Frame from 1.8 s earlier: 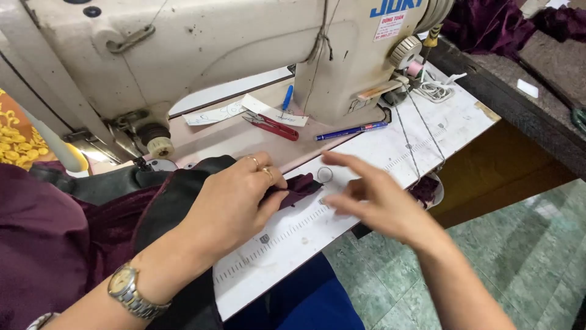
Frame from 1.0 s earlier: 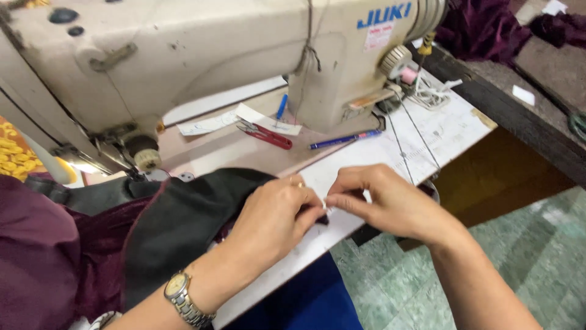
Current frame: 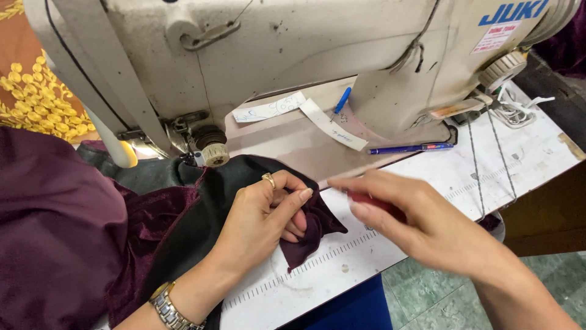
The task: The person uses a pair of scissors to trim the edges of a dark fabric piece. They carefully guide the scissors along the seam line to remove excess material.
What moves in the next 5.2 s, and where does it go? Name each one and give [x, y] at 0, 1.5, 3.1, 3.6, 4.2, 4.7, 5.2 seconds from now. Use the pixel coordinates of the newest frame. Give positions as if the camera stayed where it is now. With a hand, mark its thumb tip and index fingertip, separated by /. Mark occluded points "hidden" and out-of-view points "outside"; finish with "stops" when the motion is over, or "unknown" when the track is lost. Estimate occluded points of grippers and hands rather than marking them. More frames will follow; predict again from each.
red thread snips: [374, 203] [393, 187] stops
large green-handled scissors: hidden hidden outside outside [533, 253] [358, 265] [306, 270]
black and maroon fabric garment: [192, 229] [210, 218] hidden [222, 198] [163, 243] [110, 266] [106, 260]
left hand: [309, 192]/[308, 203] [313, 209]/[314, 217] unknown
right hand: [354, 208]/[327, 186] [323, 217]/[318, 198] outside outside [482, 292]/[480, 247] [377, 268]/[384, 261] [344, 272]/[347, 262]

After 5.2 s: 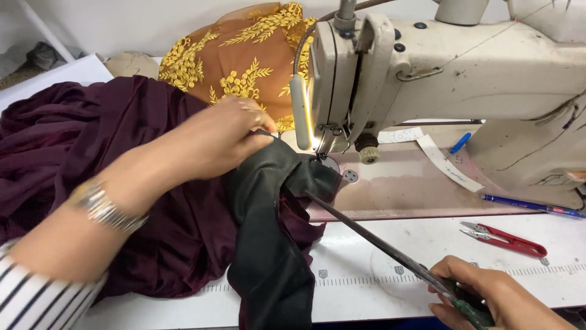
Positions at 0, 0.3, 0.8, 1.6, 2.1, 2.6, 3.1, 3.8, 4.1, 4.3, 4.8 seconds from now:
large green-handled scissors: [423, 272] [422, 275] [406, 268] [433, 267] [430, 268] [429, 272] [426, 272] [429, 272] [429, 272] [427, 269] [414, 253]
black and maroon fabric garment: [256, 215] [255, 212] [236, 211] [256, 214] [289, 231] stops
left hand: [272, 143]/[275, 139] [295, 166]/[300, 151] [260, 157]/[271, 155] [308, 214]/[306, 207] [326, 190]/[313, 195] [309, 185]/[306, 171] [311, 189]/[319, 172] [311, 193]/[320, 175] [312, 191]/[320, 174] [310, 189]/[317, 171] [305, 184]/[308, 165]
right hand: [431, 308]/[437, 299] [425, 314]/[434, 305] [407, 302]/[418, 299] [429, 297]/[442, 304] [423, 291]/[439, 305] [435, 300]/[440, 306] [437, 302]/[433, 302] [435, 304]/[441, 303] [426, 298]/[448, 307] [422, 293]/[448, 305] [410, 272]/[436, 280]

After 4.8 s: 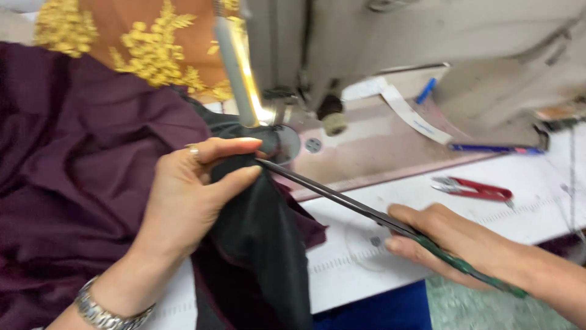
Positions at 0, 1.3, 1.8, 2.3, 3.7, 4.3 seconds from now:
large green-handled scissors: [389, 222] [401, 227] [403, 227] [403, 228] [408, 228] [411, 229]
black and maroon fabric garment: [252, 229] [264, 225] [267, 231] [268, 232] [272, 234] [276, 234]
left hand: [260, 169]/[259, 143] [269, 178]/[263, 144] [272, 182]/[264, 146] [273, 182]/[265, 146] [277, 184]/[264, 138] [276, 187]/[271, 151]
right hand: [388, 244]/[413, 246] [395, 247]/[421, 252] [403, 254]/[430, 252] [399, 252]/[428, 250] [405, 255]/[435, 251] [418, 258]/[440, 252]

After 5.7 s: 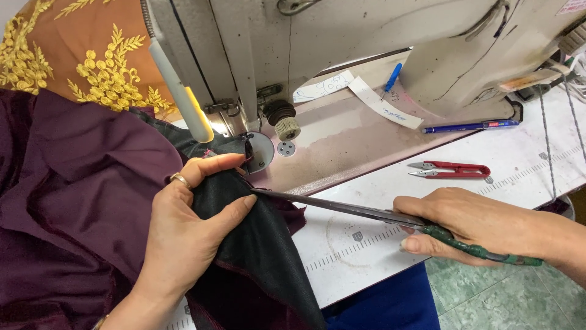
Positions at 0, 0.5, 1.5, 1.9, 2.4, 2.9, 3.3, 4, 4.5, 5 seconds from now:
black and maroon fabric garment: [253, 243] [254, 241] [254, 248] [252, 242] [248, 242] [250, 245] [250, 246] [241, 241] stops
left hand: [251, 197]/[243, 161] [249, 194]/[237, 156] [252, 201]/[238, 152] [248, 196]/[245, 166] [249, 198]/[241, 168] [251, 202]/[246, 166] [250, 203]/[248, 167] [235, 188]/[226, 141] [242, 191]/[254, 171] [253, 203]/[247, 157]

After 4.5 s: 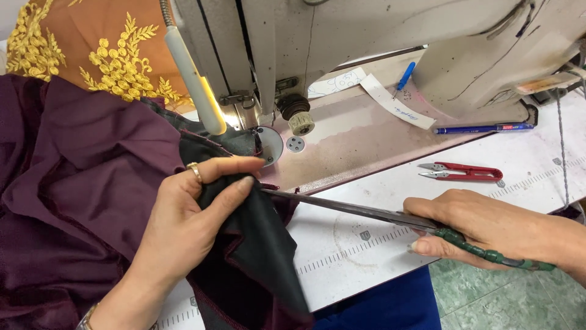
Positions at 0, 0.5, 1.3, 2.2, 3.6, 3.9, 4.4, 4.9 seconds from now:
black and maroon fabric garment: [252, 237] [249, 240] [248, 240] [251, 240] [246, 243] stops
left hand: [252, 185]/[264, 166] [262, 198]/[257, 152] [260, 196]/[254, 148] [253, 192]/[255, 180] [257, 202]/[259, 157] [253, 201]/[252, 150] [250, 201]/[250, 144] [252, 200]/[251, 145]

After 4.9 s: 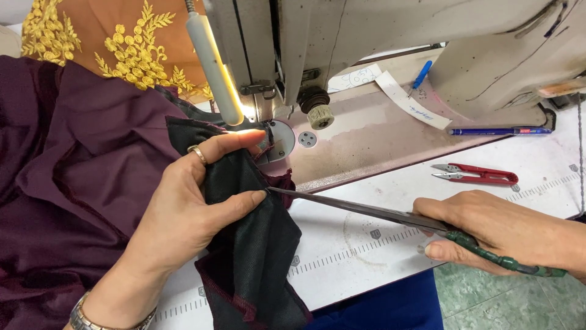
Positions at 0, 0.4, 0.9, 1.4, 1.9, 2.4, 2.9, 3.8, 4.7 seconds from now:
large green-handled scissors: [414, 219] [411, 220] [422, 223] [424, 226] [436, 226] [429, 221] [425, 220] [428, 222] [435, 226]
left hand: [263, 194]/[264, 139] [263, 193]/[263, 139] [255, 188]/[250, 133] [206, 200]/[218, 153] [281, 210]/[276, 198] [286, 225]/[271, 213] [280, 217]/[279, 204] [274, 211]/[272, 214] [271, 208]/[280, 208]
right hand: [421, 252]/[439, 242] [420, 253]/[435, 241] [427, 251]/[449, 247] [428, 255]/[450, 244] [438, 257]/[462, 240] [432, 252]/[452, 238] [427, 252]/[447, 239] [430, 252]/[445, 240] [437, 255]/[455, 241]

